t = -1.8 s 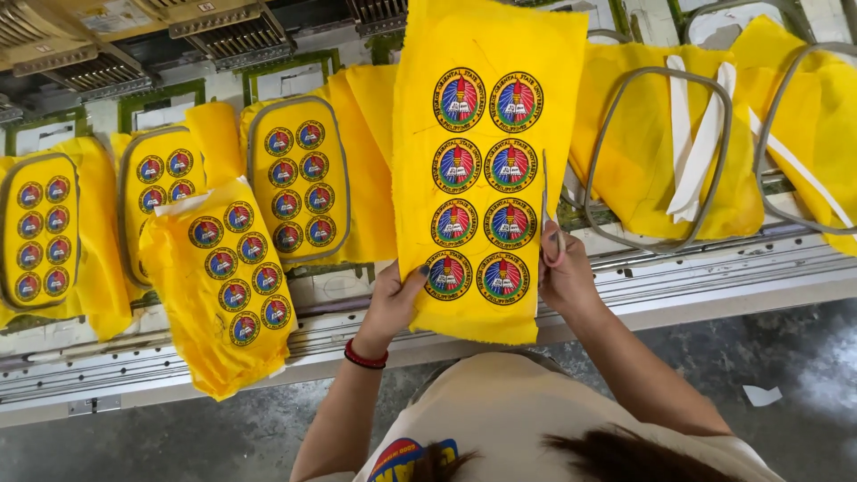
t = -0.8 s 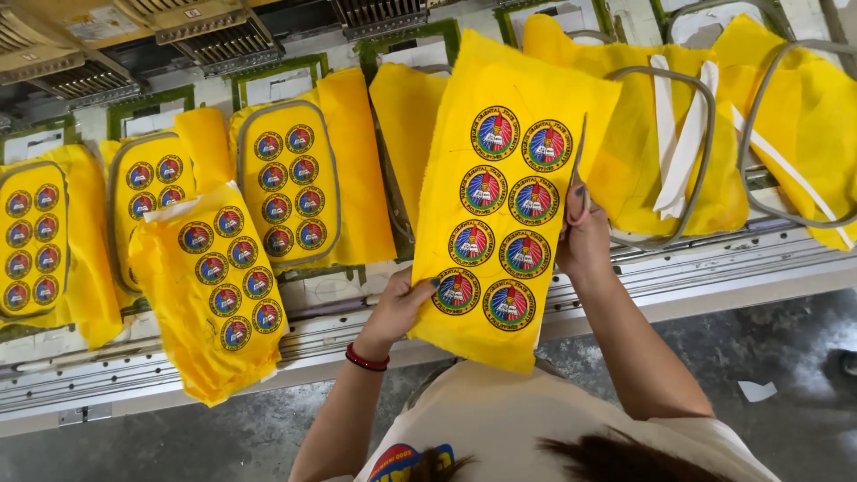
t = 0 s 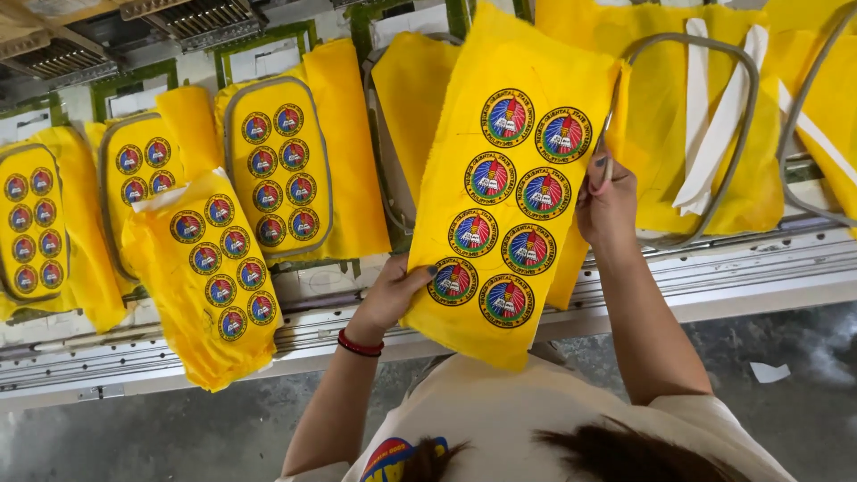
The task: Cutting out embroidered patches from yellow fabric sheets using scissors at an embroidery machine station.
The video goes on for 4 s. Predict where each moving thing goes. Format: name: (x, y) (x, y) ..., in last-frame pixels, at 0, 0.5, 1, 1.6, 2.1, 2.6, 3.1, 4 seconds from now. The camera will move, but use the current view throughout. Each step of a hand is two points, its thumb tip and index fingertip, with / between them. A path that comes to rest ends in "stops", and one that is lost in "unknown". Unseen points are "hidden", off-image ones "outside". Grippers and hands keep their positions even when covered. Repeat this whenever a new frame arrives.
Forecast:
scissors: (603, 147) (612, 129) (640, 113) (372, 246) (219, 299) (297, 223) (317, 193) (301, 191)
yellow sheet with eight patches: (516, 201) (512, 196) (423, 186) (233, 269) (211, 265) (36, 303) stops
stack of yellow patch sheets: (208, 281) (208, 281) (208, 281) (182, 312) (189, 285) (21, 317) stops
gray embroidery hoop: (279, 167) (279, 167) (279, 167) (279, 167) (279, 167) (279, 167) (284, 171) (246, 150)
left hand: (441, 262)/(459, 268) (441, 248)/(455, 258) (371, 264)/(383, 241) (196, 336)/(177, 339) (174, 303)/(165, 301) (122, 303)/(84, 278) (283, 254)/(273, 250) (239, 262)/(223, 235)
right hand: (598, 150)/(585, 180) (619, 123)/(595, 162) (645, 114)/(614, 126) (353, 266)/(365, 250) (210, 313)/(217, 292) (292, 239)/(295, 224) (319, 210)/(332, 201) (288, 199)/(291, 194)

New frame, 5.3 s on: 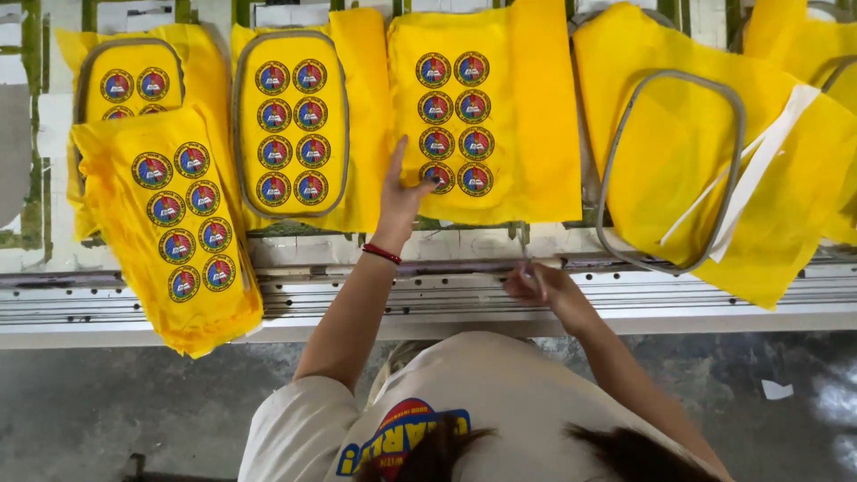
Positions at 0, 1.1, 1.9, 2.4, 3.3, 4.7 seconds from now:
scissors: (529, 265) (536, 216) (460, 72) (444, 106) (482, 243) (538, 240)
yellow sheet with eight patches: (454, 125) (429, 185) (426, 183) (353, 130) (379, 81) (478, 111)
left hand: (439, 177)/(408, 132) (410, 242)/(400, 194) (393, 243)/(392, 193) (349, 226)/(337, 170) (369, 201)/(321, 142) (431, 237)/(413, 168)
right hand: (519, 268)/(514, 287) (533, 231)/(536, 235) (463, 75)/(466, 42) (433, 130)/(441, 113) (471, 259)/(477, 278) (533, 241)/(517, 247)

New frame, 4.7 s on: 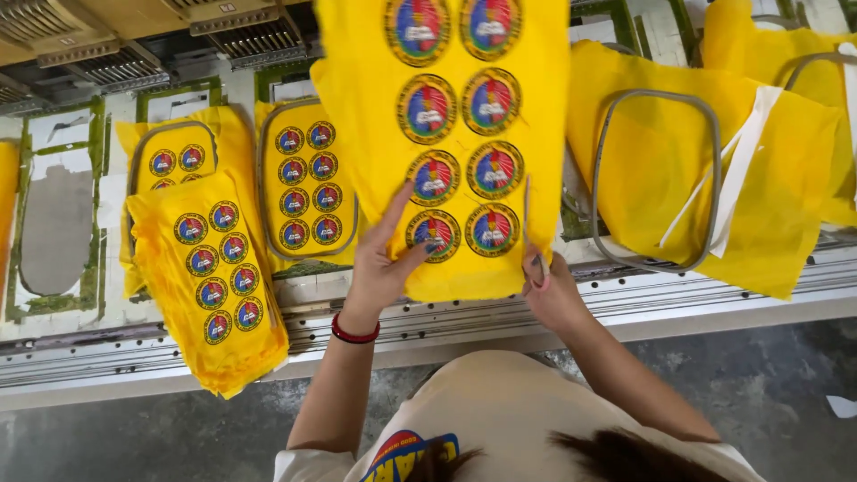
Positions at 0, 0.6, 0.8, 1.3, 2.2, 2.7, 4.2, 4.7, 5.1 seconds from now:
scissors: (530, 241) (545, 223) (559, 216) (538, 309) (537, 213) (568, 194) (648, 175) (689, 166) (689, 171)
yellow sheet with eight patches: (459, 134) (481, 158) (498, 171) (437, 144) (473, 184) (503, 195) (580, 189) (593, 199) (593, 203)
left hand: (432, 244)/(408, 184) (443, 262)/(429, 205) (456, 271)/(449, 213) (420, 241)/(397, 179) (437, 273)/(425, 211) (458, 278)/(456, 217) (519, 260)/(521, 198) (523, 270)/(530, 205) (525, 274)/(531, 209)
right hand: (525, 241)/(514, 251) (541, 239)/(506, 237) (544, 240)/(501, 239) (559, 324)/(535, 323) (543, 220)/(507, 232) (564, 183)/(526, 196) (600, 203)/(610, 194) (684, 174)/(638, 172) (674, 182)/(649, 160)

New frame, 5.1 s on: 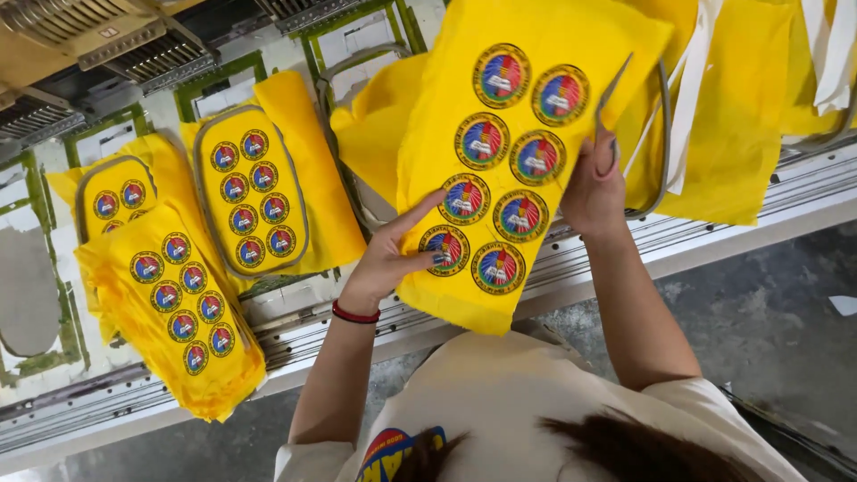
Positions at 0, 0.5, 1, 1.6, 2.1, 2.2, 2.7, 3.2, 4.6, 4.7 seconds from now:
scissors: (603, 120) (603, 118) (624, 92) (531, 69) (495, 125) (490, 133) (449, 113) (432, 194) (289, 201) (287, 203)
yellow sheet with eight patches: (505, 177) (502, 182) (502, 172) (432, 172) (390, 196) (391, 197) (369, 227) (189, 262) (145, 326) (145, 326)
plain yellow fabric offcut: (375, 127) (375, 127) (375, 127) (375, 127) (486, 170) (493, 168) (470, 149) (513, 128) stops
left hand: (450, 263)/(444, 195) (442, 271)/(441, 204) (430, 263)/(439, 206) (376, 267)/(369, 214) (347, 285)/(330, 225) (348, 287)/(330, 227) (327, 322)/(310, 263) (164, 370)/(133, 324) (257, 278)/(259, 272) (262, 274)/(263, 270)
right hand: (588, 136)/(562, 116) (607, 113)/(565, 127) (636, 114)/(582, 92) (530, 81)/(507, 87) (522, 122)/(487, 156) (516, 124)/(481, 164) (476, 118)/(438, 156) (433, 199)/(420, 216) (290, 220)/(303, 210) (289, 219)/(301, 211)

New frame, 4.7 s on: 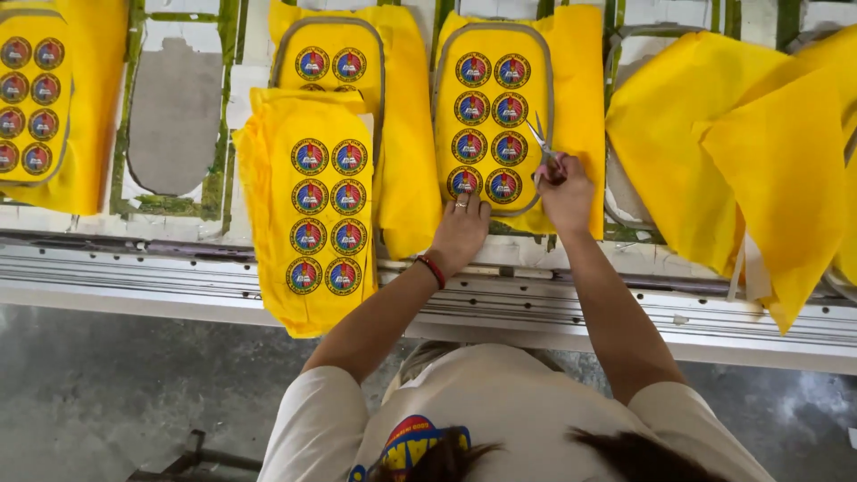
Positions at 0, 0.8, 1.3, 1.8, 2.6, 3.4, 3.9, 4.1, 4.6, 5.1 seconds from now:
scissors: (545, 149) (780, 191) (718, 208) (548, 166) (529, 225) (530, 107) (495, 31) (518, 5) (547, 264) (572, 275)
yellow sheet with eight patches: (489, 127) (489, 127) (491, 129) (508, 101) (512, 129) (477, 180) (463, 170) (453, 167) (408, 87) (473, 78)
gray embroidery hoop: (494, 119) (690, 143) (710, 177) stops
left hand: (483, 211)/(483, 207) (460, 198)/(436, 162) (457, 178)/(442, 183) (494, 146)/(483, 166) (507, 140)/(497, 146) (441, 206)/(430, 185) (420, 198)/(419, 168) (412, 197)/(415, 181) (384, 153)/(381, 141) (441, 138)/(436, 124)
right hand: (537, 166)/(554, 162) (739, 203)/(757, 203) (708, 210)/(712, 204) (541, 175)/(553, 172) (546, 204)/(546, 209) (521, 124)/(521, 115) (510, 37)/(515, 21) (520, 12)/outside (546, 269)/(529, 269) (561, 283)/(541, 286)

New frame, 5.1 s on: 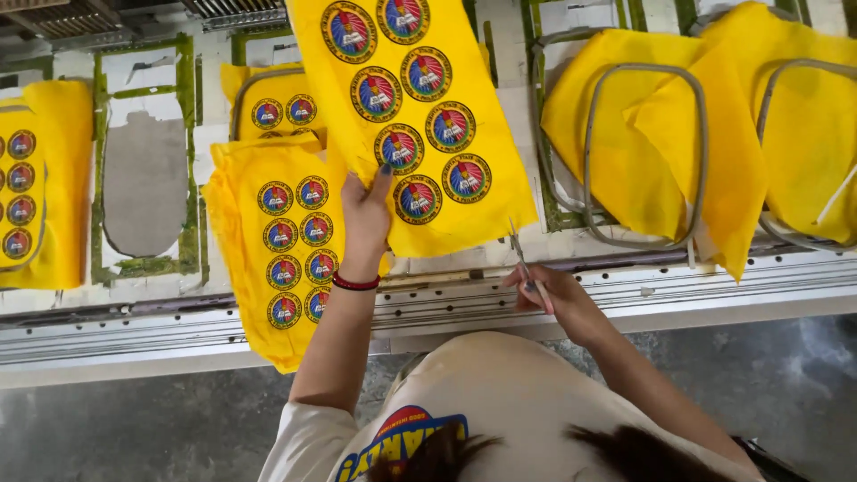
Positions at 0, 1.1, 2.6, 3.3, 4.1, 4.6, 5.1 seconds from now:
scissors: (525, 270) (569, 212) (498, 272) (505, 262) (514, 247) (523, 235) (524, 227)
yellow sheet with eight patches: (408, 110) (513, 190) (372, 121) (400, 120) (438, 149) (443, 155) (454, 168)
left hand: (385, 166)/(381, 155) (472, 233)/(468, 178) (335, 192)/(328, 161) (353, 198)/(353, 170) (382, 219)/(383, 187) (397, 222)/(398, 188) (402, 230)/(411, 203)
right hand: (514, 279)/(502, 286) (583, 241)/(588, 225) (491, 285)/(486, 290) (487, 280)/(499, 291) (506, 258)/(511, 274) (518, 246)/(506, 244) (526, 231)/(505, 241)

